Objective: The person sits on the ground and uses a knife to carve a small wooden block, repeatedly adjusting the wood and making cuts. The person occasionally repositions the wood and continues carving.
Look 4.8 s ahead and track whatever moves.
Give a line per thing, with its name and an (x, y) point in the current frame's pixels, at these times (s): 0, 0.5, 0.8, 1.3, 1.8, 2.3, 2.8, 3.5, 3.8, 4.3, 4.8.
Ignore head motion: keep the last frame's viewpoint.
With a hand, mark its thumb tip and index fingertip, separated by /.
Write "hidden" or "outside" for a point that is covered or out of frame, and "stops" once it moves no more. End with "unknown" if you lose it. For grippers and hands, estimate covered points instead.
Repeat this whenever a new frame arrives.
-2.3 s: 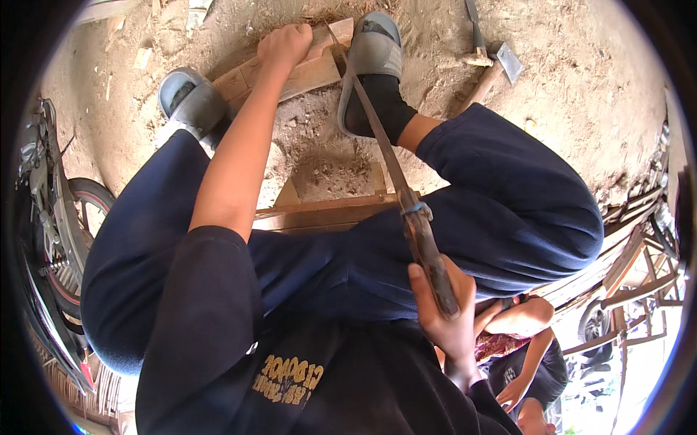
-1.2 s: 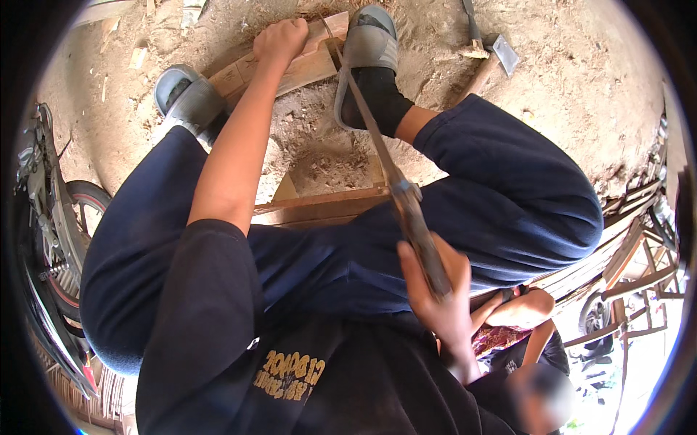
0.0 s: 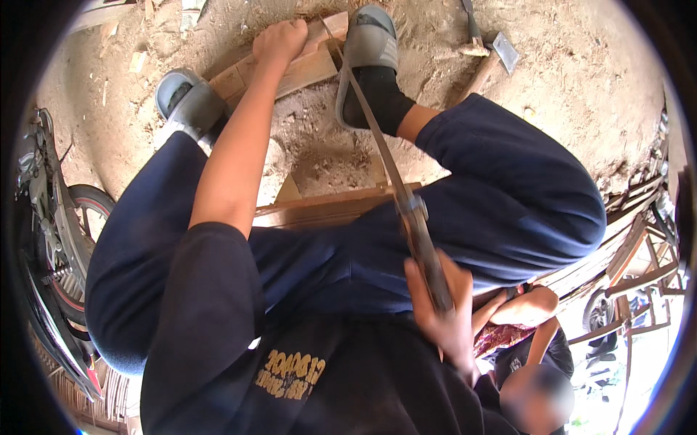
hand saw with wooden handle: (397, 183) (381, 135) (396, 159) (404, 178) (383, 137) (386, 154) (378, 157) (398, 202) (402, 205) (398, 172) (383, 158)
wooden block: (292, 57) (291, 56) (287, 65) (291, 69) stops
left hand: (295, 22)/(289, 33) (304, 23)/(289, 30) (332, 68)/(304, 24) (325, 55)/(298, 24) (325, 52)/(299, 28) (323, 59)/(299, 33) (326, 63)/(309, 24) (321, 57)/(302, 32) (320, 53)/(302, 29) (319, 53)/(300, 33) (317, 57)/(297, 32)
right hand: (405, 249)/(414, 259) (402, 218)/(410, 230) (407, 236)/(419, 255) (410, 248)/(419, 261) (402, 222)/(413, 240) (399, 224)/(409, 242) (393, 230)/(400, 245) (403, 281)/(410, 292) (406, 277)/(413, 288) (408, 246)/(414, 260) (399, 242)/(408, 254)

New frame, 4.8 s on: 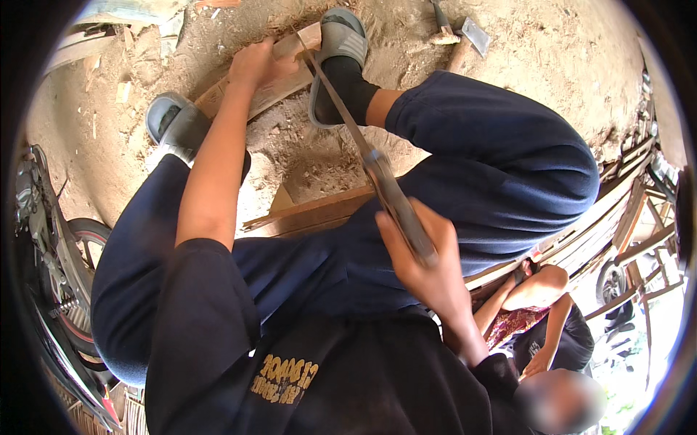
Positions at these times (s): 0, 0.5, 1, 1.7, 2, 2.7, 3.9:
hand saw with wooden handle: (365, 148) (401, 180) (353, 140) (367, 133) (387, 163) (394, 177) (383, 155)
right hand: (392, 229)/(403, 241) (420, 261)/(431, 276) (382, 217)/(391, 230) (392, 211)/(402, 223) (401, 235)/(412, 249) (415, 249)/(420, 258) (401, 225)/(411, 240)

